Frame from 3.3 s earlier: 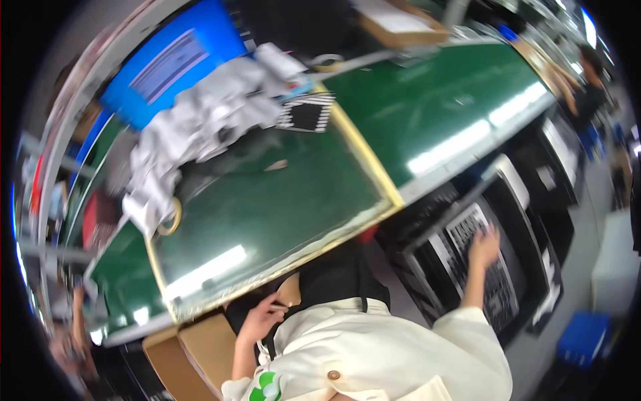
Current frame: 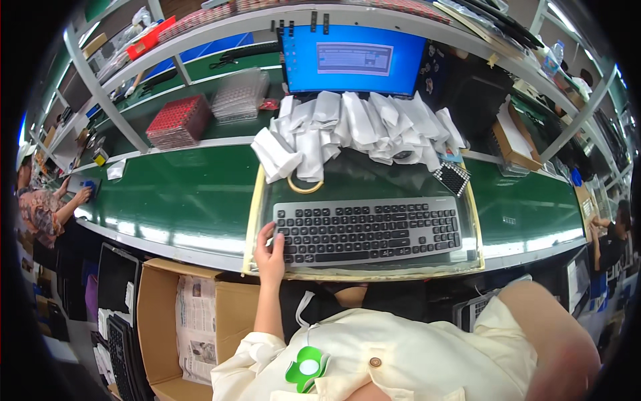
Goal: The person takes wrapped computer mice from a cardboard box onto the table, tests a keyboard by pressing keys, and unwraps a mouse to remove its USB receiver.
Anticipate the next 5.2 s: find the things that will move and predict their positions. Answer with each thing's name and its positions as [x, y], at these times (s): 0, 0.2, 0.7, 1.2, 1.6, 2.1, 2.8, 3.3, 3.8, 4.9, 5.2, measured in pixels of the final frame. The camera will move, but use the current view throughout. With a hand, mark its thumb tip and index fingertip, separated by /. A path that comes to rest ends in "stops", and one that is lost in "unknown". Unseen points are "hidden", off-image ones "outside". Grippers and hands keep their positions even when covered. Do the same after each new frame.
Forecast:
gray and black keyboard: [367, 232] [367, 233] [369, 246] [369, 246] [370, 241] [373, 241] [373, 238] [365, 232] [366, 233] [372, 234] [372, 234]
left hand: [281, 234]/[274, 222] [274, 239]/[268, 227] [258, 255]/[253, 243] [260, 252]/[255, 241] [269, 250]/[262, 237] [280, 253]/[273, 240] [289, 237]/[273, 225] [281, 222]/[264, 218] [288, 226]/[263, 211] [289, 152]/[255, 126] [268, 156]/[264, 149]

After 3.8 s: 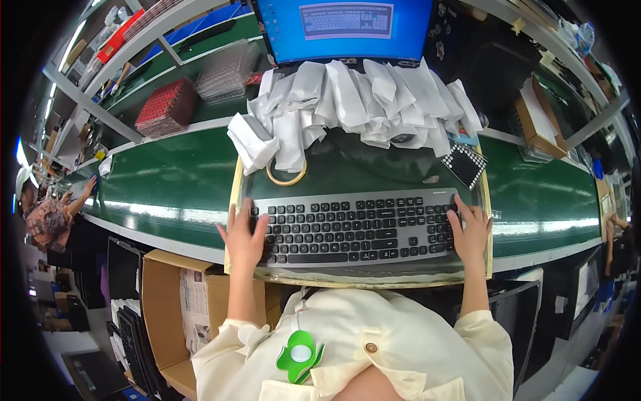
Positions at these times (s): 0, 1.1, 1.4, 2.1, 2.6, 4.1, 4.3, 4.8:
white protective sleeve: [253, 140] [261, 133] [242, 145] [207, 220] [213, 221] [214, 230] stops
black optical mouse with red light: hidden hidden hidden hidden hidden [479, 120] [472, 106] [466, 95]
left hand: [269, 220]/[244, 203] [272, 134]/[233, 109] [244, 144]/[242, 134] [202, 213]/[207, 206] [209, 215]/[211, 208] [210, 225]/[206, 217] [211, 221]/[207, 213] [211, 227]/[208, 217]
right hand: [453, 213]/[459, 201] [439, 218]/[454, 194] [485, 191]/[496, 176] [458, 133]/[466, 135] [465, 132]/[470, 132] [479, 120]/[485, 112] [468, 101]/[473, 91] [465, 90]/[469, 87]

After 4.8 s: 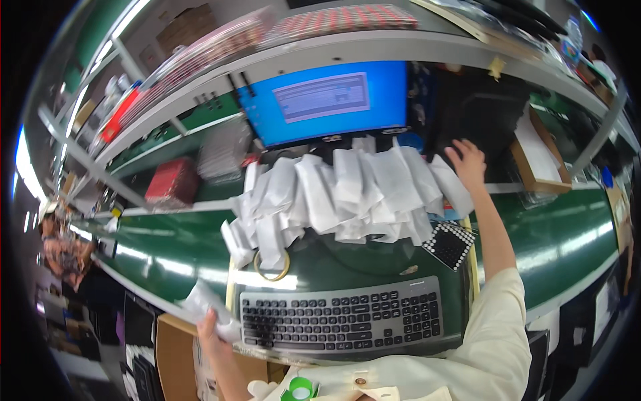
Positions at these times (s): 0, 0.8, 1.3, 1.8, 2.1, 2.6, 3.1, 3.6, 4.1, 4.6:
white protective sleeve: [211, 310] [319, 308] [319, 281] [339, 317] [330, 311] [331, 318] [330, 317] [332, 316] [339, 320] [296, 262]
black wireless mouse: hidden hidden [331, 291] [335, 294] [325, 289] [323, 294] [326, 293] [329, 293] [342, 298] [302, 255]
left hand: [210, 310]/[208, 299] [277, 291]/[307, 267] [319, 296]/[309, 265] [339, 292]/[332, 263] [331, 286]/[323, 261] [327, 291]/[320, 265] [330, 291]/[325, 264] [332, 291]/[331, 262] [345, 301]/[346, 261] [354, 262]/[358, 244]
right hand: [447, 151]/[453, 145] [339, 336]/[345, 297] [347, 289]/[353, 288] [341, 278]/[338, 268] [336, 272]/[333, 264] [325, 277]/[324, 270] [338, 278]/[331, 270] [336, 278]/[333, 265] [353, 278]/[354, 263] [449, 284]/[449, 277]

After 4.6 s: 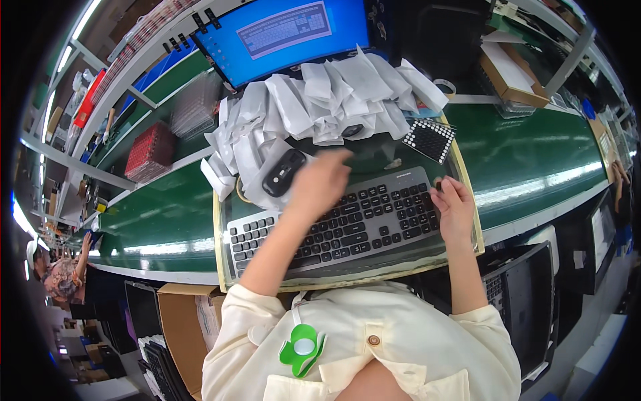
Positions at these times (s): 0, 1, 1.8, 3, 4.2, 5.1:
small USB receiver: [439, 184] [435, 177] [395, 168] [398, 176] stops
black USB extension cable: [393, 164] [392, 160] [388, 167] [390, 177] stops
left hand: [336, 169]/[337, 150] [394, 162]/[389, 151] [385, 173]/[387, 163] [281, 278]/[250, 255] [252, 258]/[250, 254] [325, 254]/[324, 231]
right hand: [439, 182]/[438, 176] [436, 181]/[441, 173] [401, 172]/[401, 166] [439, 206]/[441, 193] [271, 246]/[252, 229] [349, 230]/[336, 205]

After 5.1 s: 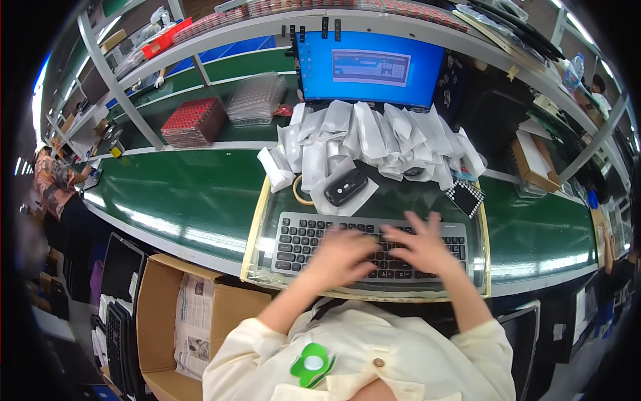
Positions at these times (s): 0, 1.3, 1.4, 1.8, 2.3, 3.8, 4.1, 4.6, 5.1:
left hand: [366, 269]/[373, 247] [324, 281]/[338, 281] [283, 273]/[295, 274] [335, 244]/[348, 232] [315, 227]/[323, 214] [304, 267]/[295, 251] [305, 267]/[294, 247] [305, 265]/[298, 247] [313, 261]/[312, 246]
right hand: [390, 254]/[384, 230] [401, 266]/[401, 242] [394, 268]/[393, 243] [439, 262]/[445, 243] [460, 255]/[466, 243] [372, 289]/[375, 278] [387, 288]/[390, 278] [416, 264]/[422, 240] [417, 261]/[423, 240]

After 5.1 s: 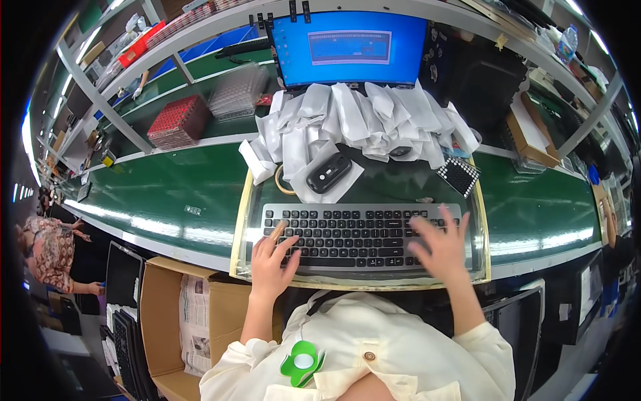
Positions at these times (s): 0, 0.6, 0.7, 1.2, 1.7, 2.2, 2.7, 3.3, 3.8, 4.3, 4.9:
white protective sleeve: [327, 179] [327, 179] [327, 179] [327, 179] [327, 179] [327, 179] [327, 179] [327, 179] [327, 179] [337, 180] [367, 184]
black wireless mouse: [329, 172] [329, 172] [329, 172] [329, 172] [329, 172] [329, 172] [329, 172] [329, 172] [329, 172] [331, 170] [355, 177]
left hand: [298, 253]/[295, 238] [302, 254]/[302, 240] [302, 253]/[301, 239] [336, 227]/[325, 209] [333, 231]/[332, 207] [396, 237]/[403, 213] [272, 254]/[264, 230] [256, 220]/[253, 215] [299, 209]/[292, 194] [340, 183]/[328, 155] [356, 194]/[351, 159]
right hand: [408, 247]/[412, 224] [419, 242]/[427, 227] [414, 244]/[422, 228] [363, 283]/[362, 265] [379, 279]/[376, 268] [385, 282]/[381, 275] [400, 243]/[411, 212] [457, 231]/[466, 217] [440, 271]/[439, 258] [441, 208]/[443, 198] [443, 200]/[440, 190]

